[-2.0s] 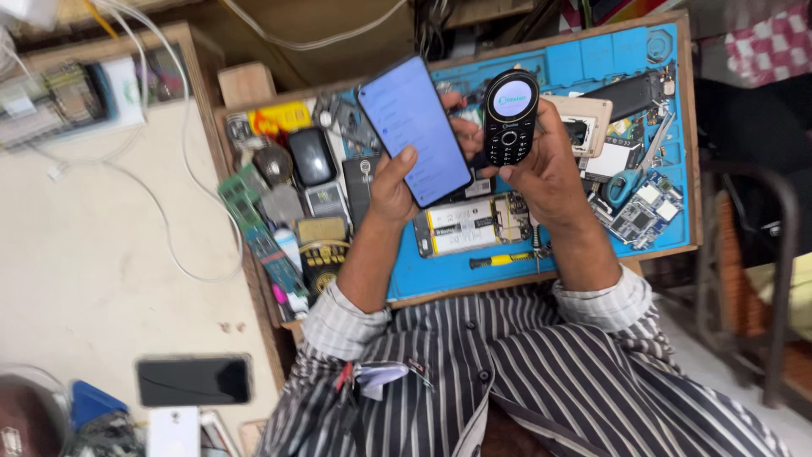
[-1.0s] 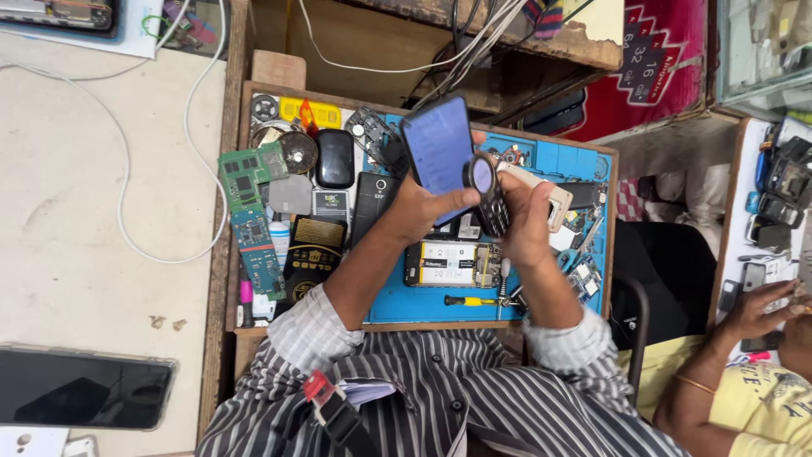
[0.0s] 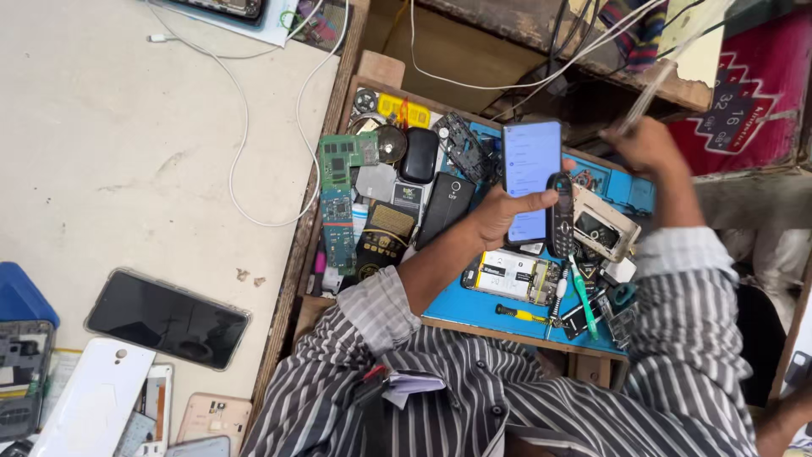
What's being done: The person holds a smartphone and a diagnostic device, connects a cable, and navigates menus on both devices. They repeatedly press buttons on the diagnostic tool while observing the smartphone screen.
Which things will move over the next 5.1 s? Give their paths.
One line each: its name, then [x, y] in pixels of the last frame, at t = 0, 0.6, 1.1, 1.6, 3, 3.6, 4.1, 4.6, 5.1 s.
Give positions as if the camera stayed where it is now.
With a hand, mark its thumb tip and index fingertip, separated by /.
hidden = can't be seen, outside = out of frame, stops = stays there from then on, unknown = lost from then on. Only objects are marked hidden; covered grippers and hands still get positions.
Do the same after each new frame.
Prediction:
black smartphone with lit screen: [532, 178] [525, 174] [541, 180] [504, 152] [513, 163] [507, 160] [510, 156] [509, 166] [508, 153]
black keypad phone with round screen: [560, 215] [556, 207] [562, 227] [524, 206] [534, 213] [528, 200] [529, 196] [525, 211] [513, 201]
white charging cable bundle: [660, 76] [626, 45] [626, 45] [626, 45] outside outside [767, 110] [716, 180] [721, 277]
left hand: [555, 200]/[568, 166] [547, 193]/[564, 156] [550, 212]/[579, 179] [503, 191]/[548, 146] [521, 195]/[551, 145] [517, 182]/[548, 141] [523, 179]/[547, 138] [516, 193]/[536, 153] [507, 184]/[522, 142]
right hand: [603, 136]/[616, 136] [625, 125]/[644, 122] [527, 102]/[531, 90] [440, 72]/[432, 48] [578, 41]/[593, 46] [681, 127]/[687, 125] [687, 216]/[697, 215] [604, 317]/[616, 305] [629, 334]/[618, 335]

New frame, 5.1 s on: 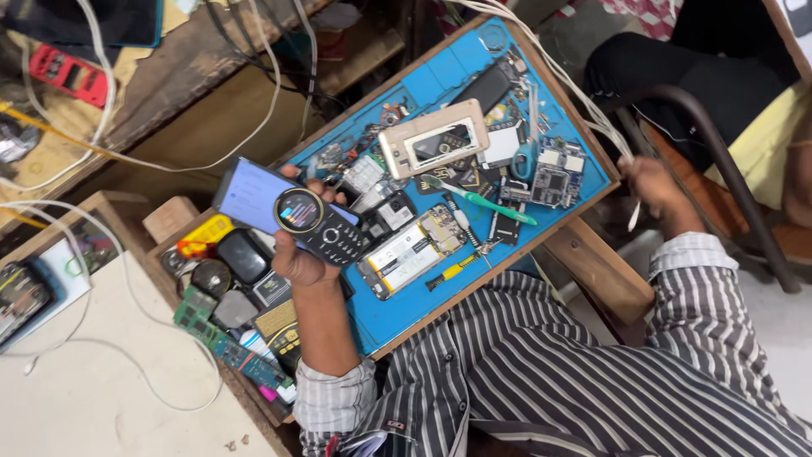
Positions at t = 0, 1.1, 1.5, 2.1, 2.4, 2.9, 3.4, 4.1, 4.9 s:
black smartphone with lit screen: [269, 203] [282, 196] [276, 194] [278, 188] [281, 193] [282, 205] [279, 207] stops
black keypad phone with round screen: [318, 226] [331, 220] [329, 217] [331, 211] [332, 211] [333, 220] [331, 222] stops
white charging cable bundle: [577, 95] [545, 92] [518, 92] [578, 61] [539, 72] [227, 115] [227, 115] [266, 55] [496, 14]
left hand: [279, 236]/[289, 170] [296, 229]/[305, 164] [293, 226]/[303, 160] [297, 221]/[306, 158] [296, 217]/[307, 157] [305, 224]/[312, 165] [300, 227]/[306, 167] [296, 227]/[300, 162] [292, 228]/[302, 166]
right hand: [624, 162]/[615, 170] [629, 18]/[612, 39] [679, 4]/[656, 31] [670, 26]/[648, 43] [637, 47]/[614, 58] [585, 117]/[596, 106] [370, 83]/[352, 65] [327, 7]/outside [572, 61]/[585, 60]

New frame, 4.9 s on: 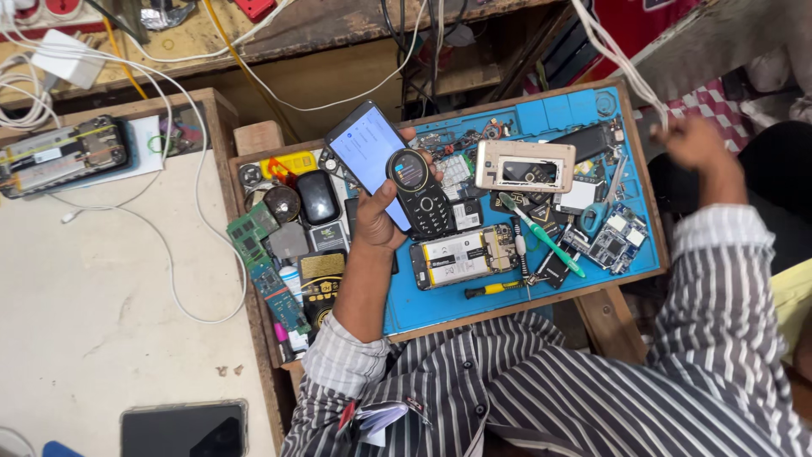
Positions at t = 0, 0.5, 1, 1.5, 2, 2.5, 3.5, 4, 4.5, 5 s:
black smartphone with lit screen: [376, 163] [381, 154] [385, 156] [392, 151] [383, 158] [387, 162] [368, 170] [353, 177] [360, 180] [364, 184]
black keypad phone with round screen: [419, 192] [428, 186] [411, 190] [422, 189] [419, 192] [432, 186] [417, 186] [387, 165] stops
white charging cable bundle: [622, 61] [636, 106] [689, 121] [779, 146] [738, 142] [593, 193] [559, 99] [537, 160] [577, 161] [593, 179]
left hand: [394, 186]/[410, 134] [398, 182]/[413, 131] [387, 185]/[400, 137] [398, 183]/[410, 134] [396, 185]/[408, 136] [412, 187]/[419, 135] [401, 191]/[396, 139] [353, 171]/[365, 139] stops
right hand: [647, 129]/[657, 133] [668, 183]/[668, 192] unknown

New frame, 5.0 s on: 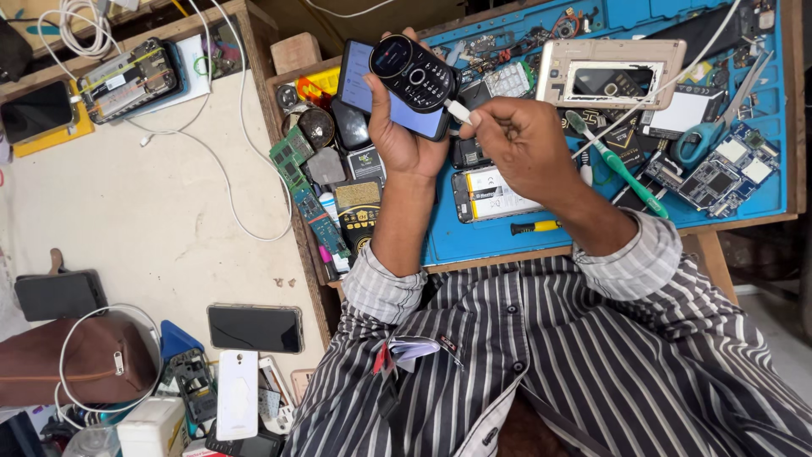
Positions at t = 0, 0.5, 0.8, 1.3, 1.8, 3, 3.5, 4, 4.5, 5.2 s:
black smartphone with lit screen: [387, 91] [358, 75] [357, 74] [357, 67] [356, 67] [364, 63] [391, 62] [406, 71] stops
black keypad phone with round screen: [412, 72] [411, 78] [413, 76] [416, 78] [413, 72] [425, 85] [456, 89] [481, 97] [485, 93] [488, 97]
white charging cable bundle: [641, 104] [652, 94] [651, 94] [652, 94] [647, 96] [643, 72] [637, 62] [645, 79] [635, 73] [650, 67]
left hand: [367, 78]/[387, 37] [376, 96]/[373, 28] [377, 95]/[374, 27] [385, 97]/[381, 25] [380, 93]/[377, 23] [392, 94]/[401, 23] [426, 98]/[432, 26] [438, 89]/[447, 38] [441, 79]/[452, 32] [443, 80]/[446, 34]
right hand: [472, 116]/[464, 133] [482, 126]/[473, 149] [485, 124]/[474, 141] [482, 126]/[473, 142] [480, 125]/[473, 122] [471, 121]/[474, 106] [469, 115]/[467, 84] [501, 85]/[481, 87] [480, 103]/[474, 66] [500, 108]/[475, 63]

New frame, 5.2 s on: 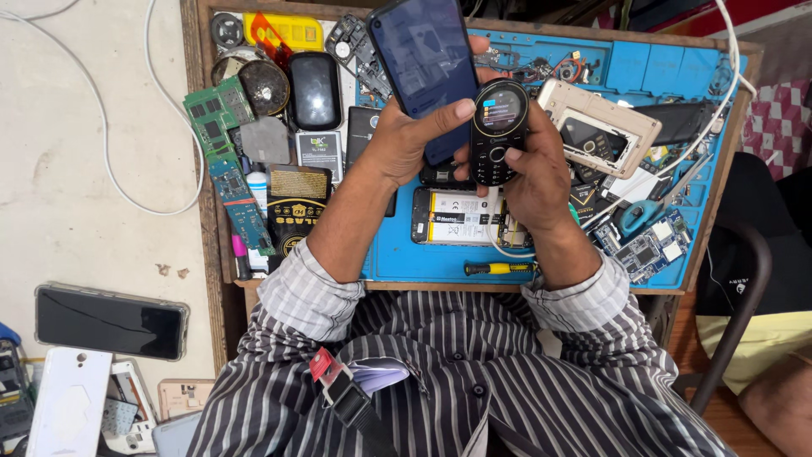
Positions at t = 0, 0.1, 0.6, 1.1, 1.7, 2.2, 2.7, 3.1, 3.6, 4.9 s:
white charging cable bundle: [666, 168] [666, 165] [667, 166] [675, 164] [678, 161] [681, 160] [686, 162] [684, 160] [682, 165] [677, 164]
left hand: [469, 105]/[473, 44] [469, 104]/[471, 42] [470, 106]/[469, 42] [474, 109]/[471, 43] [478, 115]/[474, 47] [482, 119]/[482, 51] [479, 107]/[474, 43] stops
right hand: [510, 150]/[492, 87] [516, 150]/[490, 87] [520, 145]/[487, 95] [523, 133]/[487, 102] [499, 156]/[491, 101] [487, 141]/[489, 97] [516, 157]/[498, 94] [516, 155]/[499, 88] stops

